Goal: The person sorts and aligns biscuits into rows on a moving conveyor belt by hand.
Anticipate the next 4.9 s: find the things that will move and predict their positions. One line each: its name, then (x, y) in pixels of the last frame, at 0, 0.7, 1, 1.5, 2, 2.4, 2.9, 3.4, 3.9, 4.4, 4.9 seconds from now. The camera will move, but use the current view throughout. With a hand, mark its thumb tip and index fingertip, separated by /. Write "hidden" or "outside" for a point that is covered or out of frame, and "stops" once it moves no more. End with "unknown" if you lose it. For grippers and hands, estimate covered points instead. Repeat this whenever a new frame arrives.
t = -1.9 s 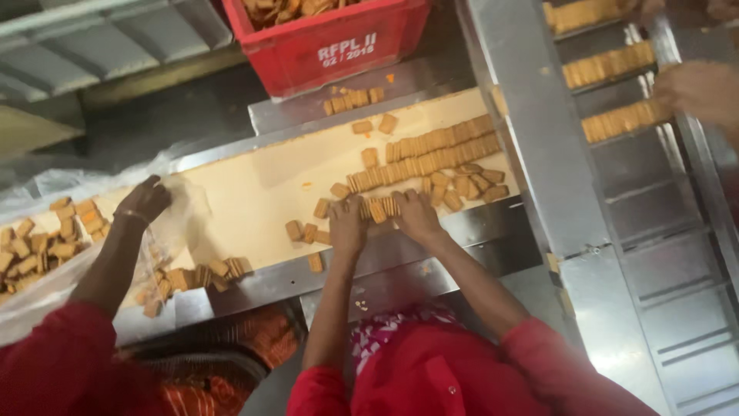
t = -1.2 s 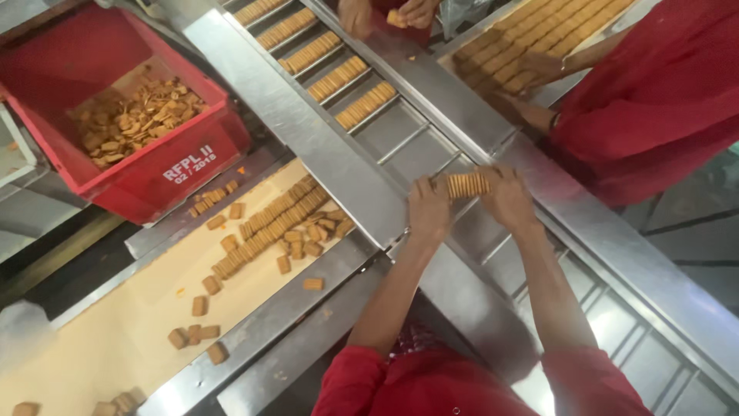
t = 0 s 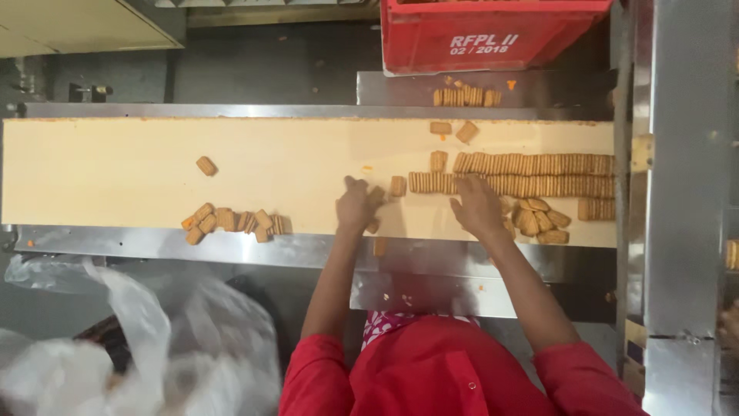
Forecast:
stack of biscuits: (436, 183) (432, 186) (422, 198) (494, 207) outside outside outside outside outside hidden hidden
stack of biscuits: (514, 185) (514, 185) (514, 185) (514, 185) (514, 185) (514, 185) (514, 185) (460, 185) (438, 192) (551, 190) outside
left hand: (376, 198)/(366, 191) (396, 199)/(399, 171) (395, 208)/(401, 184) (474, 225)/(488, 195) outside (710, 350)/outside (507, 243)/(510, 232) (414, 200)/(414, 175) (407, 205)/(408, 181) (513, 203)/(528, 171) (734, 270)/outside
right hand: (452, 200)/(456, 179) (448, 205)/(457, 180) (446, 203)/(451, 191) (502, 233)/(517, 202) outside outside (552, 251)/(555, 231) (494, 199)/(495, 178) (470, 198)/(462, 176) (544, 214)/(563, 180) outside

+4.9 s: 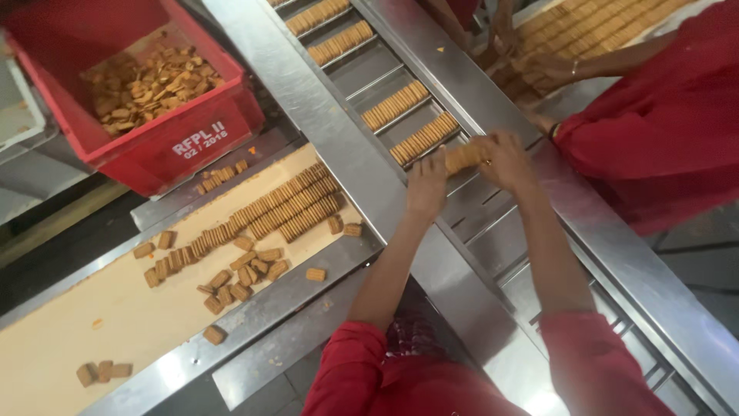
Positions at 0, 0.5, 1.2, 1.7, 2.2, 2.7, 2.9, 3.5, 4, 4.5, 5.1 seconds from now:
stack of biscuits: (179, 259) (179, 259) (179, 259) (179, 259) (175, 263) (175, 266) (155, 272) (440, 254) (494, 201) (483, 164) (483, 164)
stack of biscuits: (309, 217) (309, 217) (309, 217) (309, 217) (309, 217) (309, 217) (309, 217) (309, 217) (309, 217) (309, 217) (264, 257)
left hand: (440, 180)/(439, 148) (327, 278)/(317, 259) (163, 301)/(155, 291) (177, 291)/(161, 265) (176, 278)/(167, 270) (171, 288)/(158, 265) (156, 286)/(140, 268) (418, 263)/(422, 231) (477, 221)/(475, 203) (316, 265)/(311, 245) (258, 278)/(243, 258)
right hand: (485, 164)/(475, 139) (403, 136)/(401, 128) (221, 258)/(207, 230) (230, 251)/(215, 232) (198, 257)/(184, 238) (192, 261)/(178, 247) (171, 264)/(152, 253) (453, 270)/(452, 238) (513, 212)/(514, 191) (498, 164)/(488, 143) (291, 254)/(281, 233)

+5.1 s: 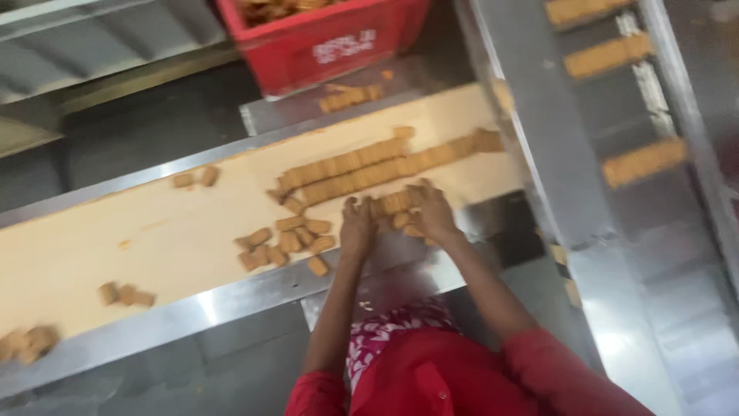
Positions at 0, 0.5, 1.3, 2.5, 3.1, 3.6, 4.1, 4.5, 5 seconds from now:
stack of biscuits: (395, 205) (592, 238) (714, 283) hidden hidden hidden hidden hidden hidden
stack of biscuits: (436, 157) (436, 157) (436, 157) (441, 195) (527, 172) (699, 168) hidden hidden hidden
bunch of loose biscuits: (28, 343) (28, 343) (28, 343) (28, 343) (28, 343) (28, 343) (28, 343) (28, 343) outside
left hand: (373, 222)/(368, 197) (540, 245)/(558, 216) (649, 317)/(663, 290) (404, 215)/(401, 182) (488, 191)/(492, 156) (655, 203)/(658, 163) (319, 232)/(306, 232) (65, 302)/(50, 306) outside
right hand: (413, 209)/(410, 184) (579, 260)/(602, 230) outside (480, 205)/(477, 188) (540, 193)/(546, 163) (720, 170)/(708, 148) unknown

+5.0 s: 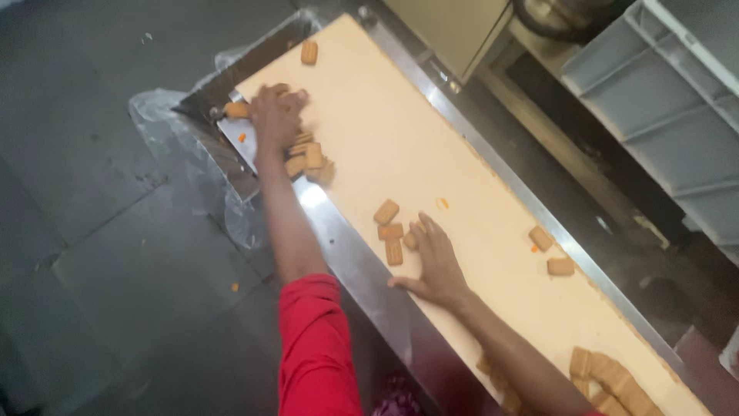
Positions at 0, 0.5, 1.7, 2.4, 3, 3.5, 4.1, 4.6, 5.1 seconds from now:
stack of biscuits: outside outside (534, 354) outside outside outside hidden hidden hidden
stack of biscuits: outside outside outside outside outside outside (543, 350) (577, 385) outside
bunch of loose biscuits: (298, 141) (404, 256) outside stops
small cluster of biscuits: (390, 232) (418, 223) hidden hidden hidden hidden hidden hidden hidden
left hand: (305, 99)/(291, 92) (409, 213)/(416, 207) (484, 331)/(502, 314) outside outside outside (483, 314)/(515, 299) (528, 362)/(550, 347) outside
right hand: (390, 289)/(416, 225) (384, 274)/(407, 235) outside outside outside outside (555, 387)/(567, 369) (573, 388)/(584, 363) outside

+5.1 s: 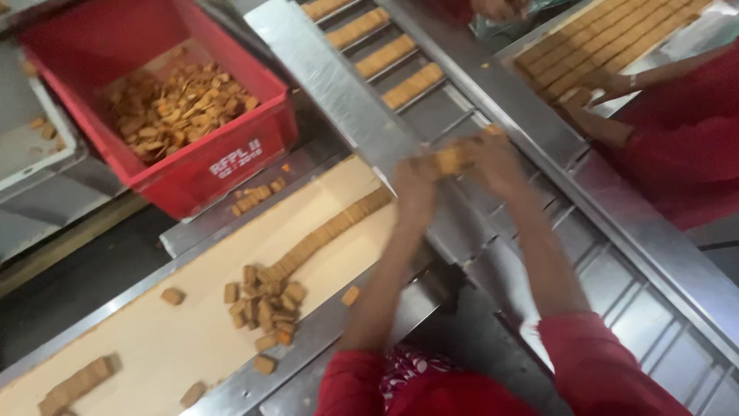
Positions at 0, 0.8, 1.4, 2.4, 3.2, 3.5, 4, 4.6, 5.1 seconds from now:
stack of biscuits: (78, 385) (78, 385) (84, 339) (511, 111) hidden hidden hidden hidden hidden
bunch of loose biscuits: (263, 304) (263, 304) (263, 304) (263, 304) (263, 304) (202, 322) (175, 346) (117, 352) (64, 365)
left hand: (428, 180)/(426, 149) (235, 367)/(216, 352) (135, 339)/(104, 320) (471, 144)/(475, 114) (234, 354)/(216, 344) (234, 331)/(204, 321) (193, 351)/(172, 341) outside outside
right hand: (462, 169)/(457, 140) (397, 139)/(383, 120) (159, 315)/(134, 299) (514, 131)/(510, 106) (296, 232)/(290, 227) (273, 294)/(266, 285) (235, 335)/(216, 316) (180, 379)/(147, 376) outside

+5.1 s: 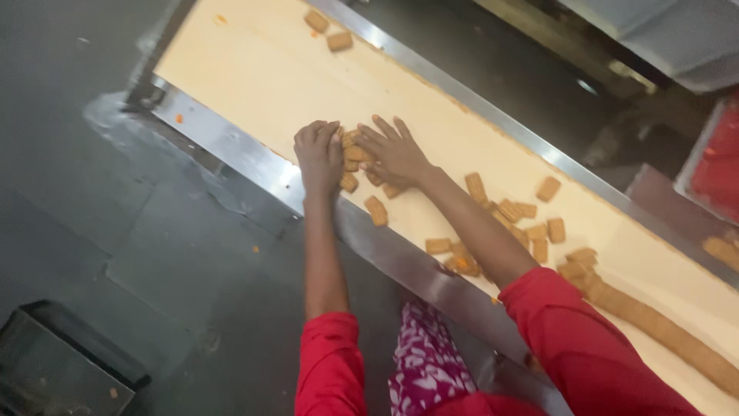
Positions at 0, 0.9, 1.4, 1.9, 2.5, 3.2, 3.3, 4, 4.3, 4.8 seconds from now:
stack of biscuits: (626, 309) (626, 309) (626, 309) (626, 309) (567, 284) (713, 306) outside outside outside hidden
stack of biscuits: hidden (701, 346) (701, 346) (701, 346) (701, 346) (701, 346) (701, 346) (701, 346) (701, 346) (617, 331)
bunch of loose biscuits: (358, 158) (431, 244) stops
left hand: (336, 141)/(335, 127) (499, 262)/(491, 249) (516, 274)/(514, 242) (496, 250)/(496, 237) (530, 288)/(533, 248) (675, 298)/(704, 278) (706, 314)/outside outside outside (538, 301)/(553, 283)
right hand: (365, 167)/(356, 137) (534, 252)/(525, 231) (530, 275)/(517, 242) (522, 262)/(517, 246) (570, 297)/(585, 263) (690, 312)/(721, 286) (720, 325)/outside outside outside (574, 321)/(579, 292)

